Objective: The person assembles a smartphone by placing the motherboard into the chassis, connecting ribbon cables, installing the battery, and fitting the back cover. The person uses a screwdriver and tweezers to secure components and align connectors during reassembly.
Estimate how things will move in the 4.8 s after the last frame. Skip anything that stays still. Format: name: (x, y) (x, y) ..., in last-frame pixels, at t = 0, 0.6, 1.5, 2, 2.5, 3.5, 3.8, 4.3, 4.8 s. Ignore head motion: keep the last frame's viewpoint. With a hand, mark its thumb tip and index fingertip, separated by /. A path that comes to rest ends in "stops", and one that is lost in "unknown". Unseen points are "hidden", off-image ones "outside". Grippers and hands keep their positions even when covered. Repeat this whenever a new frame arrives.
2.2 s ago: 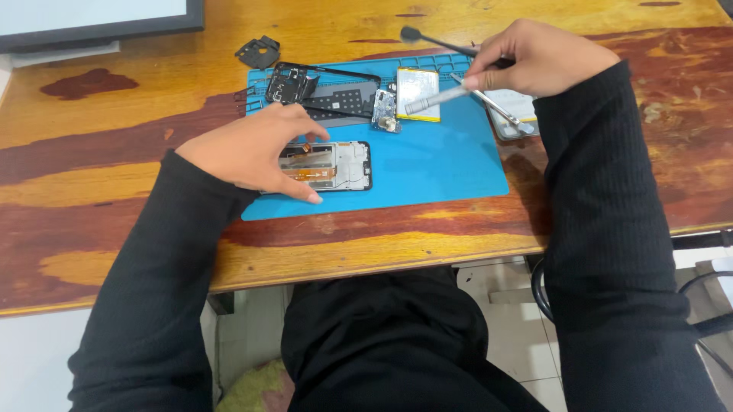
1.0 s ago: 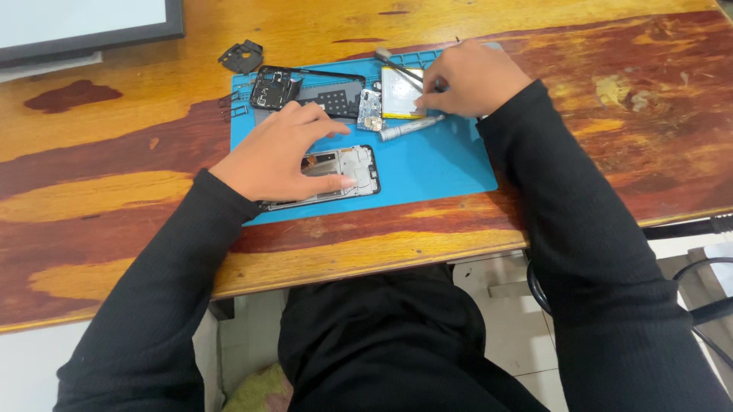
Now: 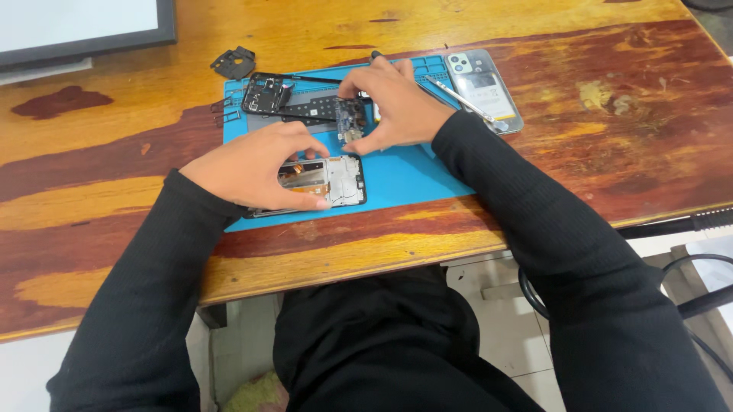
blue phone motherboard: (350, 121) (344, 143) (341, 170) (343, 176) (345, 176) (341, 178) (342, 178) (337, 181) (333, 180)
left hand: (322, 210)/(318, 161) (329, 215)/(307, 201) (331, 227)/(320, 200) (324, 224)/(304, 177) (324, 220)/(321, 184) stops
right hand: (352, 154)/(345, 100) (337, 136)/(321, 118) (351, 161)/(327, 147) (348, 173)/(321, 151) (347, 173)/(322, 153) (347, 197)/(323, 155) (344, 194)/(323, 154) (363, 213)/(360, 200) (366, 215)/(363, 203)

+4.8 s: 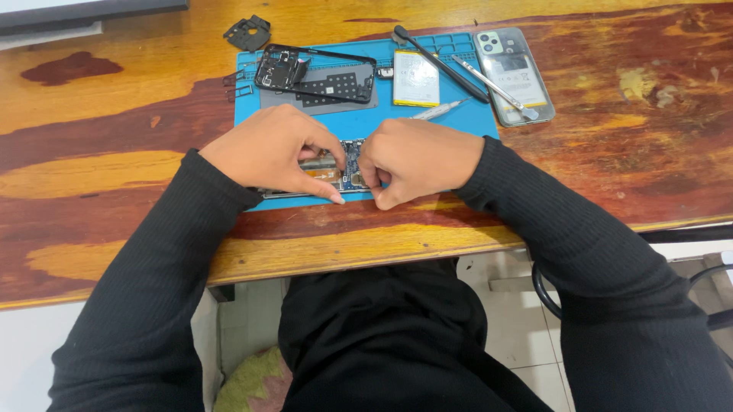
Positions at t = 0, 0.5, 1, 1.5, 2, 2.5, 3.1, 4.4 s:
left hand: (338, 204)/(336, 171) (338, 209)/(346, 170) (350, 211)/(341, 172) (353, 210)/(343, 171) (346, 216)/(344, 171) (348, 217)/(342, 172) (347, 221)/(345, 182) (344, 216)/(344, 181)
right hand: (383, 202)/(381, 189) (382, 198)/(381, 186) (406, 149)/(396, 133) (400, 163)/(381, 151) (396, 172)/(376, 165) (393, 181)/(380, 168) (400, 193)/(375, 180) (377, 190)/(366, 183)

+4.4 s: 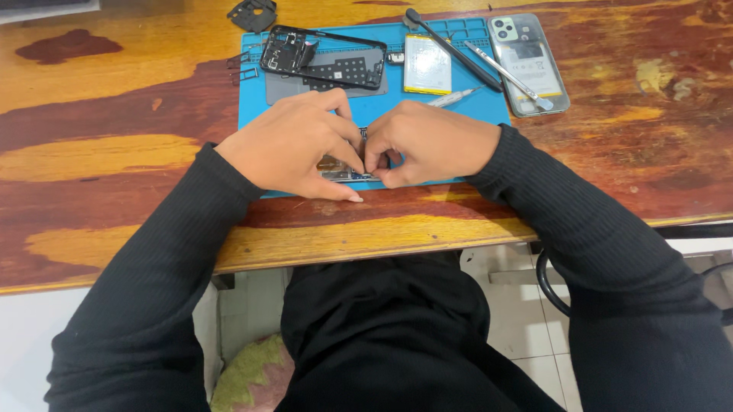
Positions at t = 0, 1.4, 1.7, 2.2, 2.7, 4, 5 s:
blue phone motherboard: (363, 149) (363, 154) (362, 154) (361, 154) (361, 154) (376, 156) (377, 154)
open phone chassis with orange ribbon cable: (329, 164) (330, 167) (329, 166) (328, 168) (327, 167) (336, 169) (352, 158)
left hand: (350, 207)/(350, 171) (353, 210)/(355, 178) (352, 212)/(355, 181) (352, 213)/(350, 182) (351, 212)/(357, 180) (354, 217)/(363, 183) (366, 213)/(366, 179)
right hand: (384, 181)/(373, 174) (375, 175)/(373, 170) (373, 172)/(371, 172) (373, 172)/(373, 170) (372, 174)/(374, 171) (391, 178)/(393, 171) (406, 177)/(391, 174)

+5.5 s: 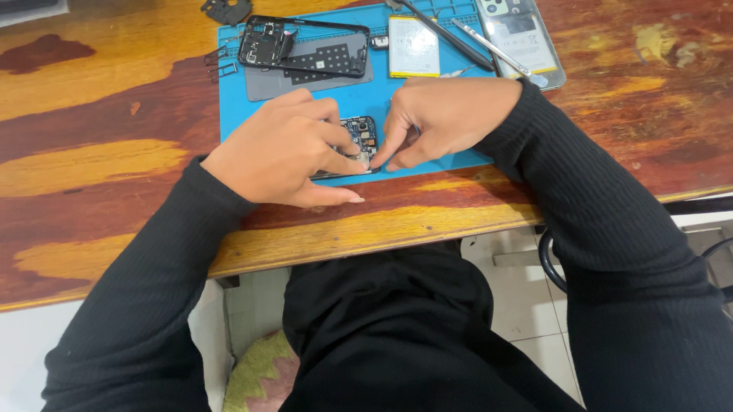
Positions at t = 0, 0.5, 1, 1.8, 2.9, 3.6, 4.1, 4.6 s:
open phone chassis with orange ribbon cable: (336, 150) (335, 149) (335, 150) (336, 148) (333, 151) (335, 156) (333, 172) (338, 152)

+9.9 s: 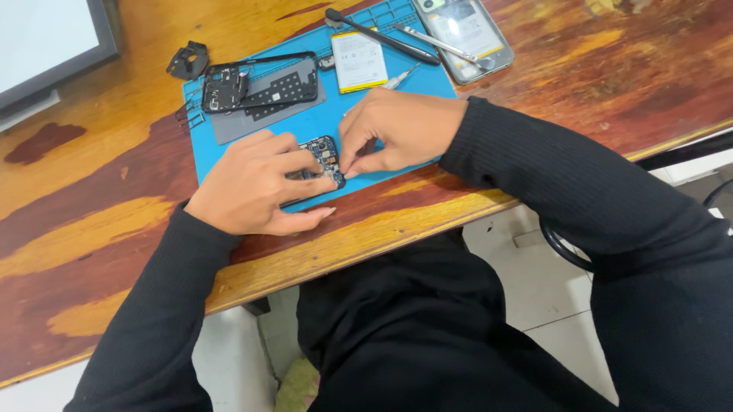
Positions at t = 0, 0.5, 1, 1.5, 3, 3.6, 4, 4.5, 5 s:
open phone chassis with orange ribbon cable: (298, 175) (296, 177) (293, 178) (293, 180) (294, 179) (291, 179) (293, 195) (297, 182) (296, 180)
left hand: (327, 213)/(328, 188) (325, 212)/(329, 189) (322, 216)/(325, 193) (321, 215)/(322, 193) (323, 215)/(328, 189) (318, 213)/(318, 193) (313, 201)/(318, 188) stops
right hand: (356, 177)/(346, 173) (354, 185)/(345, 180) (358, 191)/(346, 185) (357, 191)/(343, 185) (353, 186)/(343, 181) (357, 193)/(345, 186) stops

